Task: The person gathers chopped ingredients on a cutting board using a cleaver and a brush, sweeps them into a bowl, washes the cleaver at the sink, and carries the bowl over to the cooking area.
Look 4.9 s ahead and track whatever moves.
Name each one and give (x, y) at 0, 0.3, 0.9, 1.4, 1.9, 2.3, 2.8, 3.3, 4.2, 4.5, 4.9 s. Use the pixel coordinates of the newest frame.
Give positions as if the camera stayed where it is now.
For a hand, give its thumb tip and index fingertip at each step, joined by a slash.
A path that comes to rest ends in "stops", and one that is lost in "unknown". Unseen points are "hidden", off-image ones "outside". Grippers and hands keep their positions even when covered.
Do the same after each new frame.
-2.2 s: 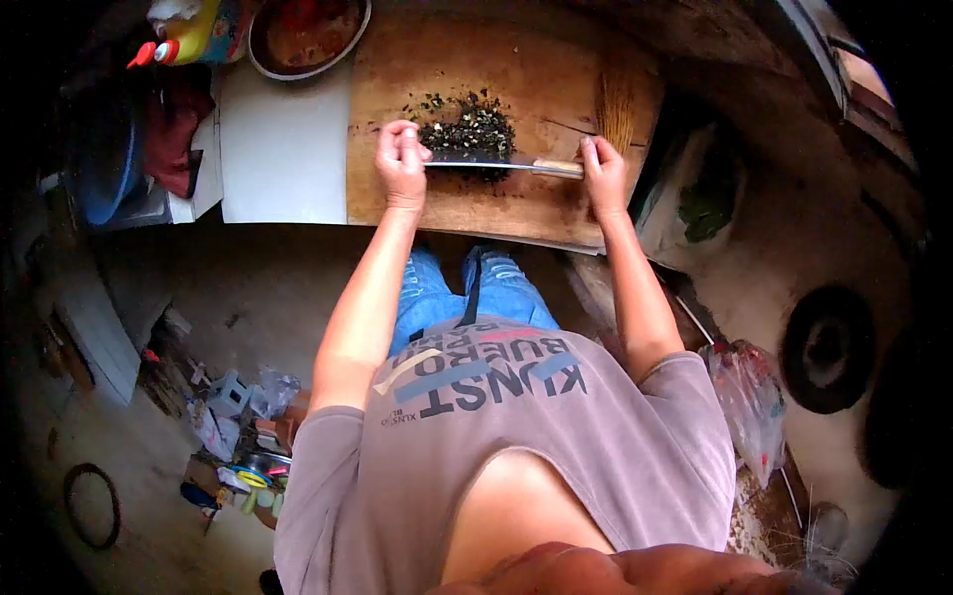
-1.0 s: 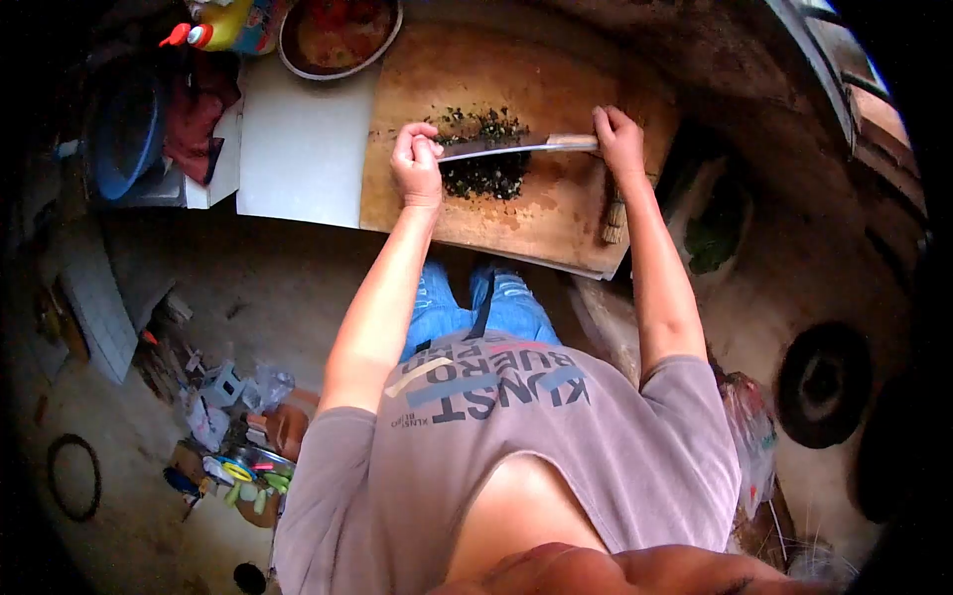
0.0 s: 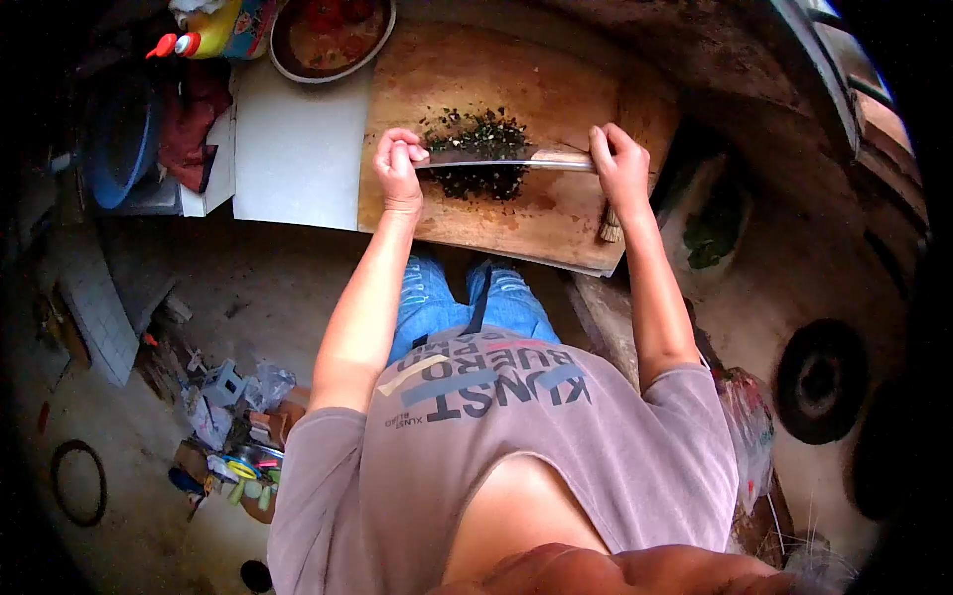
cleaver with wooden handle: (503, 158) (506, 160) (529, 163) (496, 203) (501, 199) (502, 191) (513, 225) (500, 183) (506, 160) (506, 171) (485, 145)
left hand: (404, 142)/(415, 139) (407, 140)/(418, 139) (448, 108)/(463, 104) (415, 134)/(433, 130) (400, 143)/(416, 147) (403, 140)/(418, 143) (428, 189)/(442, 191) (396, 165)/(410, 163) (408, 160)/(420, 160) (405, 159)/(419, 159) (392, 159)/(389, 151)
right hand: (593, 130)/(599, 144) (594, 136)/(598, 149) (618, 171)/(613, 188) (586, 223)/(588, 239) (586, 198)/(593, 212) (587, 183)/(595, 199) (594, 202)/(597, 220) (587, 153)/(588, 154) (596, 119)/(584, 116) (601, 141)/(589, 139) (587, 94)/(573, 94)

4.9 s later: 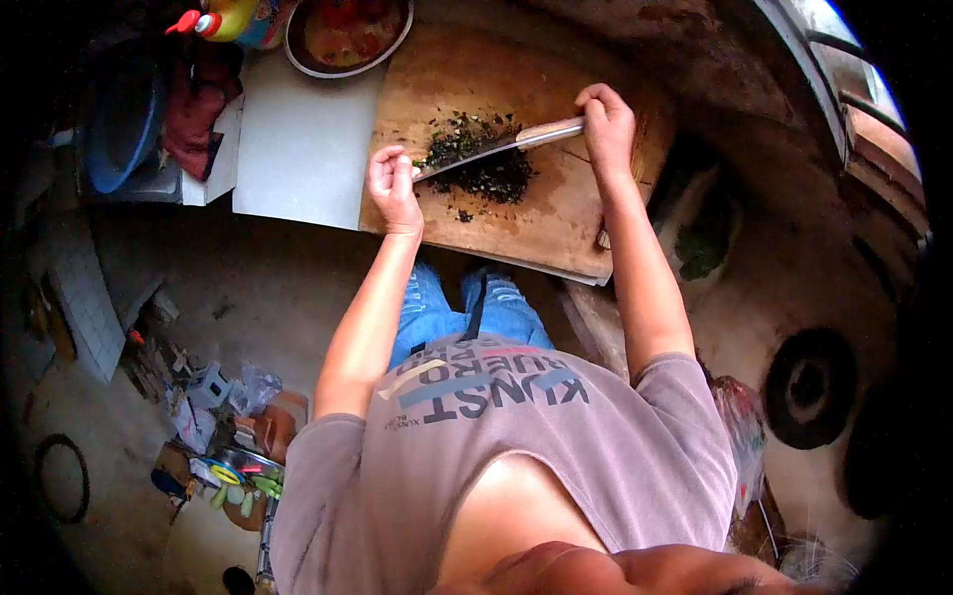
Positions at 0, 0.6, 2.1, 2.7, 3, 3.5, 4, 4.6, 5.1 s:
cleaver with wooden handle: (496, 147) (496, 157) (516, 185) (510, 178) (515, 187) (497, 208) (519, 194) (530, 184) (524, 197)
left hand: (403, 156)/(400, 148) (401, 153)/(397, 145) (419, 168)/(424, 161) (407, 167)/(418, 161) (421, 162)/(432, 159) (427, 145)/(435, 138) (425, 123)/(440, 126) (433, 115)/(448, 118) (448, 121)/(461, 129)
right hand: (595, 104)/(582, 104) (594, 127)/(583, 126) (607, 166)/(596, 165) (609, 157)/(596, 154) (607, 182)/(598, 181) (577, 233)/(572, 230) (604, 220)/(596, 217) (619, 209)/(610, 206) (598, 226)/(591, 221)

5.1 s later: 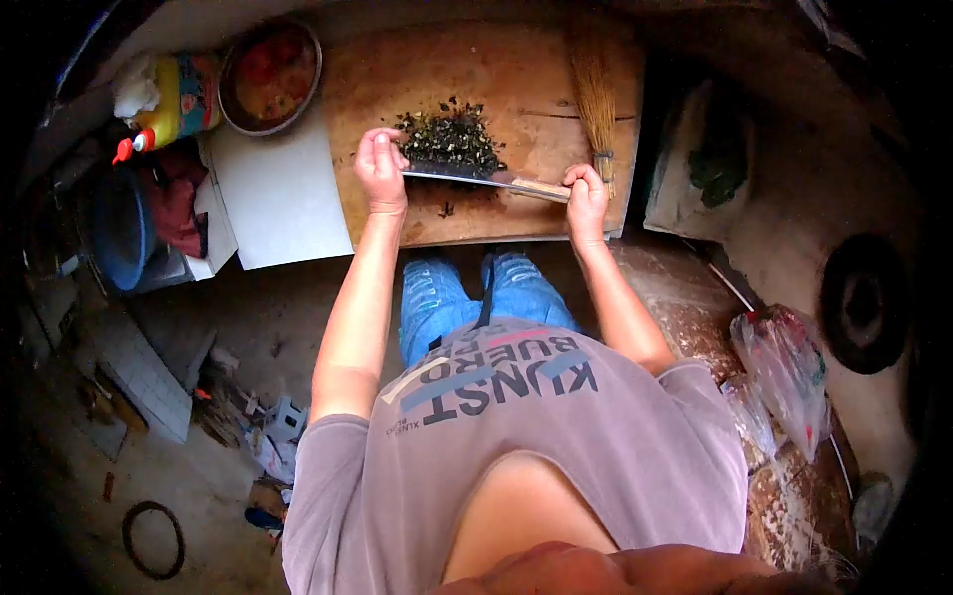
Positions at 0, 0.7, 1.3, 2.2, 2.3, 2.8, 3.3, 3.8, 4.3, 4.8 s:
cleaver with wooden handle: (484, 178) (487, 170) (499, 169) (454, 185) (464, 173) (473, 175) (461, 148) (449, 143) (451, 174) (457, 154)
left hand: (380, 134)/(397, 136) (380, 130)/(395, 131) (494, 80)/(497, 87) (353, 140)/(366, 142) (356, 138)/(370, 140) (369, 138)/(385, 140) (353, 153)/(364, 151) (344, 149)/(354, 145) (347, 170)/(358, 166) (352, 167)/(366, 166)
right hand: (578, 181)/(569, 179) (581, 170)/(570, 169) (553, 240)/(553, 236) (563, 191)/(554, 191) (567, 172)/(557, 170) (573, 174)/(562, 174) (561, 110)/(547, 109) (554, 97)/(540, 99) (559, 132)/(545, 134) (553, 104)/(539, 106)

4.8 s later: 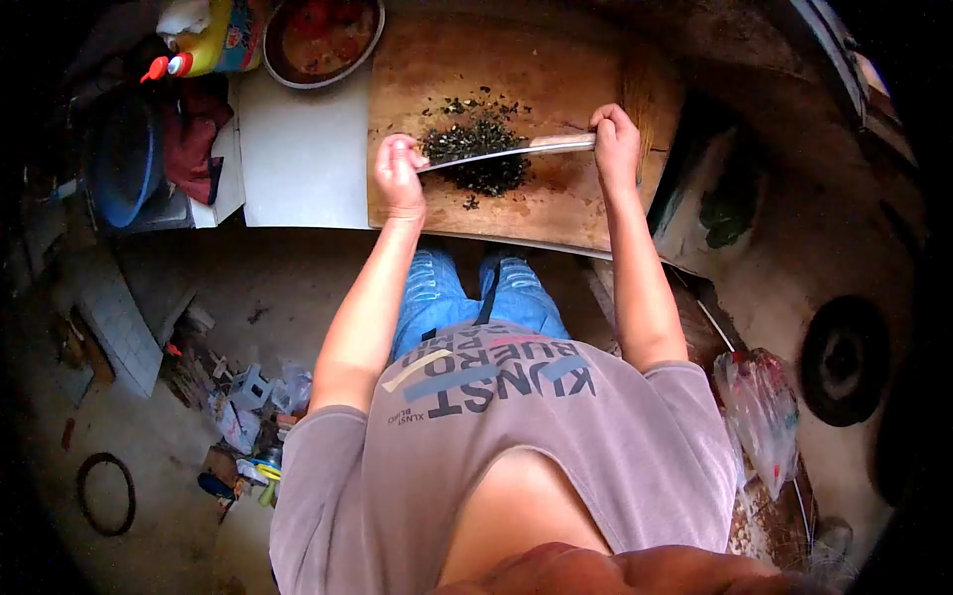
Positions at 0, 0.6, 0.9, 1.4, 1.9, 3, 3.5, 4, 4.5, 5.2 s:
cleaver with wooden handle: (505, 150) (513, 182) (523, 194) (511, 162) (503, 168) (505, 149) (503, 160) (495, 166) (487, 166) (485, 163)
left hand: (395, 140)/(409, 142) (411, 154)/(425, 157) (433, 179)/(439, 178) (408, 141)/(416, 140) (395, 139)/(408, 139) (391, 121)/(404, 121) (404, 119)/(416, 122) (422, 94)/(432, 93) (423, 80)/(436, 88) (406, 91)/(420, 98)
right hand: (605, 125)/(592, 123) (615, 167)/(605, 167) (611, 179)/(602, 179) (607, 146)/(596, 146) (612, 157)/(599, 156) (613, 145)/(600, 144) (607, 160)/(597, 158) (555, 225)/(572, 200) (542, 226)/(555, 204) (544, 203)/(550, 182)

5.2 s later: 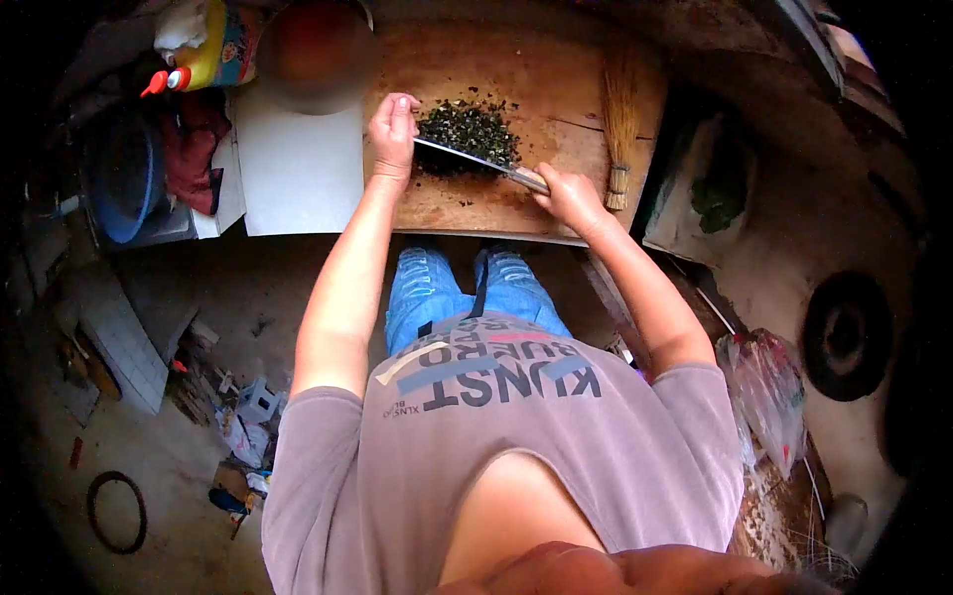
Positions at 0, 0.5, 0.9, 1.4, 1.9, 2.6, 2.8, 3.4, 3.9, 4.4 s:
cleaver with wooden handle: (476, 159) (480, 141) (480, 130) (480, 138) (478, 162) (485, 150) (476, 174) (477, 186) (483, 166) (479, 161)
left hand: (397, 95)/(410, 101) (392, 92)/(406, 97) (389, 90)/(403, 95) (390, 95)/(404, 102) (384, 122)/(399, 126) (392, 120)/(407, 126) (390, 121)/(404, 128) (404, 124)/(416, 133) (395, 117)/(409, 125) (383, 123)/(383, 123)
right hand: (535, 195)/(540, 174) (547, 169)/(551, 150) (553, 151)/(554, 134) (553, 153)/(558, 137) (555, 176)/(563, 165) (558, 165)/(563, 153) (544, 203)/(555, 191) (529, 223)/(540, 206) (546, 191)/(552, 176) (547, 186)/(554, 170)

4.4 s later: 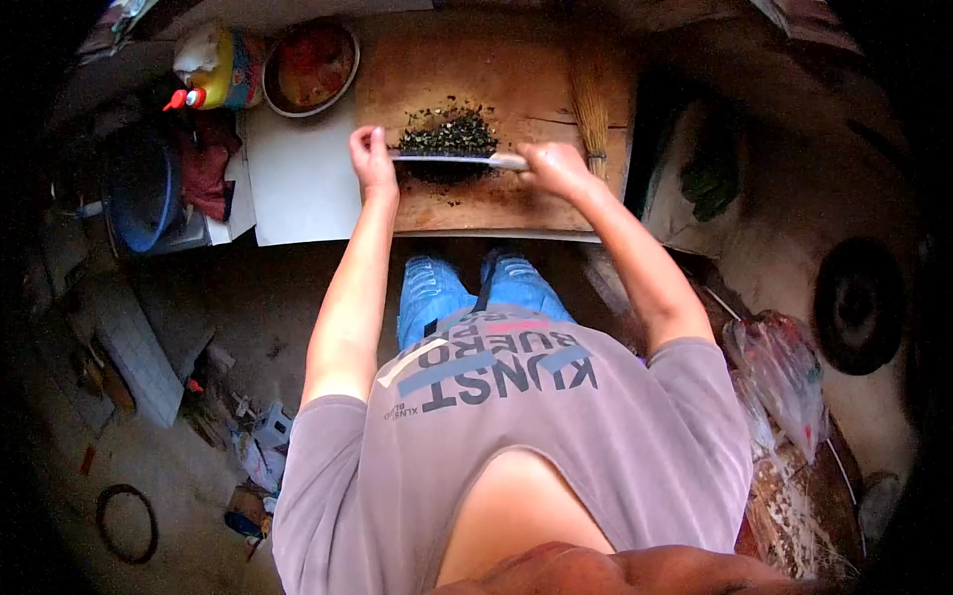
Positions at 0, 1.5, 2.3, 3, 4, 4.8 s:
cleaver with wooden handle: (457, 158) (418, 215) (427, 241) (354, 243) (334, 216) (350, 201)
straw hand brush: (590, 110) (475, 162) (437, 228) (536, 111) (441, 216) (540, 170)
left hand: (370, 131)/(371, 131) (442, 261)/(428, 249) (409, 301)/(425, 276) (379, 301)/(368, 287) (357, 273)/(349, 261) (371, 255)/(364, 243)
right hand: (523, 176)/(528, 160) (515, 190)/(483, 166) (482, 248)/(452, 227) (532, 128)/(546, 103) (476, 237)/(453, 211) (528, 193)/(549, 164)

